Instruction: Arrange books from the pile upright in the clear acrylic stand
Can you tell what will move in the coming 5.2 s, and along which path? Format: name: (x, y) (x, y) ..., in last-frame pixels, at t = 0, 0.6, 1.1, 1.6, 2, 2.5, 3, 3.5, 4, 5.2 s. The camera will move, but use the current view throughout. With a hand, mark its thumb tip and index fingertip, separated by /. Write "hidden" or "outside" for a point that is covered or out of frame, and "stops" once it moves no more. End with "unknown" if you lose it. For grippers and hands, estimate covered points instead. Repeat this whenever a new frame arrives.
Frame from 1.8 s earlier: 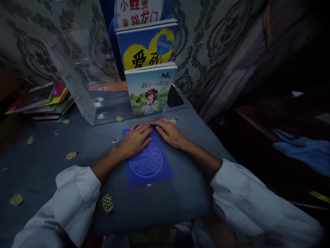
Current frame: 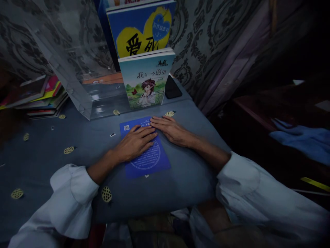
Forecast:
left hand: (153, 143)/(157, 135) (155, 146)/(159, 138) (156, 151)/(161, 142) (157, 155)/(161, 143) (158, 158)/(162, 148) (161, 166)/(164, 151) (162, 169)/(165, 155) (164, 178)/(170, 165) (161, 172)/(169, 164) (158, 169)/(163, 162)
right hand: (160, 130)/(147, 124) (161, 131)/(148, 128) (163, 134)/(150, 130) (164, 135)/(152, 134) (164, 136)/(153, 137) (164, 137)/(153, 139) (168, 143)/(155, 144) (168, 144)/(156, 146) (168, 144)/(156, 144) (173, 161)/(157, 158)

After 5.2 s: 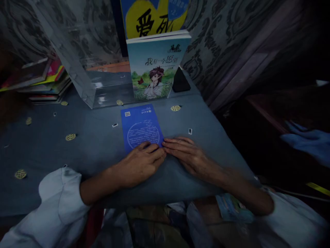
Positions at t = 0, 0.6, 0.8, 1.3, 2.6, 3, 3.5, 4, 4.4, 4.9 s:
blue notice booklet: (143, 129) (143, 129) (143, 129) (143, 129) (143, 129) (143, 129) (143, 129) (143, 129) (143, 129) (139, 134)
left hand: (159, 162)/(165, 156) (145, 168)/(153, 157) (137, 170)/(146, 158) (123, 176)/(134, 161) (122, 176)/(135, 162) (123, 175)/(135, 161) (126, 172)/(134, 159) (132, 141)/(130, 127) (133, 119)/(128, 111) (128, 115)/(120, 111)
right hand: (176, 155)/(159, 151) (176, 157)/(160, 151) (176, 158)/(160, 151) (172, 156)/(158, 153) (125, 140)/(116, 127) (124, 125)/(119, 114) (139, 125)/(138, 111) (146, 140)/(146, 121) (145, 146)/(146, 123) (145, 148)/(145, 123)

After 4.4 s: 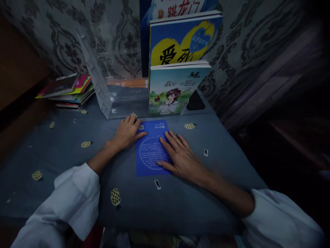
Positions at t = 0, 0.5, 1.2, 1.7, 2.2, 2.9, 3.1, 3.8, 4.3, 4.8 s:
blue notice booklet: (154, 147) (151, 149) (158, 130) (158, 155) stops
left hand: (145, 132)/(141, 123) (141, 128)/(134, 124) (132, 118)/(130, 115) (140, 180)/(150, 176) (138, 142)/(143, 136) (150, 144)/(153, 135) (154, 141)/(158, 133) (159, 135)/(170, 130) stops
right hand: (156, 162)/(159, 138) (156, 164)/(157, 138) (176, 134)/(175, 133) (175, 142)/(163, 139) (167, 146)/(160, 138) (167, 146)/(159, 138) (167, 147)/(159, 138) (167, 147)/(159, 141) (168, 150)/(160, 142) (170, 154)/(162, 146)

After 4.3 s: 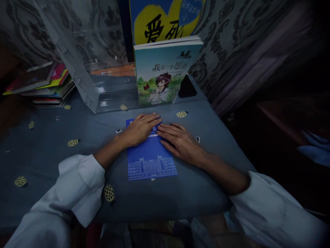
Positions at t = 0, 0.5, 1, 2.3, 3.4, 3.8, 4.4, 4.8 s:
left hand: (151, 127)/(162, 121) (152, 127)/(163, 122) (155, 129)/(164, 123) (163, 171)/(174, 168) (151, 173)/(163, 171) (129, 180)/(142, 176) (126, 158)/(134, 149) (133, 143)/(134, 130)
right hand: (161, 141)/(152, 134) (162, 145)/(154, 137) (166, 180)/(158, 155) (166, 170)/(163, 148) (173, 169)/(170, 170) (173, 169)/(170, 170) (173, 168)/(170, 170) (168, 167)/(161, 166)

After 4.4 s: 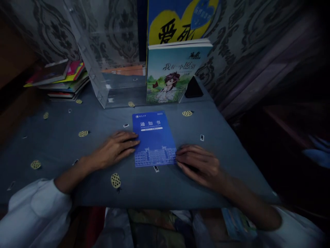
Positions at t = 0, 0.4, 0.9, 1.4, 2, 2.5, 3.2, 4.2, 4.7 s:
blue notice booklet: (153, 138) (153, 138) (153, 138) (153, 138) (153, 138) (153, 138) (155, 138) (156, 118) (157, 113)
left hand: (134, 150)/(141, 142) (139, 137)/(141, 125) (139, 138)/(141, 126) (141, 134)/(141, 123) (142, 134)/(139, 122) (142, 127)/(139, 116) (142, 119)/(134, 111) (142, 125)/(144, 120) (144, 128)/(145, 124)
right hand: (177, 162)/(175, 163) (173, 160)/(166, 158) (156, 140)/(155, 125) (159, 137)/(158, 128) (154, 126)/(156, 114) (156, 132)/(157, 120) (156, 132)/(158, 118) (173, 114)/(173, 120) (176, 112)/(173, 115)

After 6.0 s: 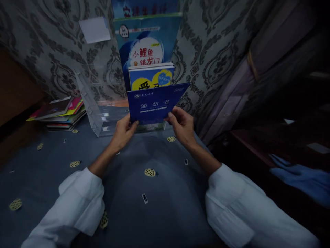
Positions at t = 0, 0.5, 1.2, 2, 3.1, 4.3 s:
blue notice booklet: (154, 107) (151, 109) (151, 113) (152, 113) (152, 113) (155, 114)
left hand: (138, 122)/(140, 116) (137, 116)/(138, 115) (135, 118)/(134, 114) (137, 119)/(134, 115) (135, 120)/(134, 116) (135, 130)/(135, 123)
right hand: (168, 111)/(167, 114) (164, 111)/(163, 114) (165, 117)/(166, 115) (165, 118)/(162, 109) (165, 120)/(164, 109) (165, 122)/(164, 111)

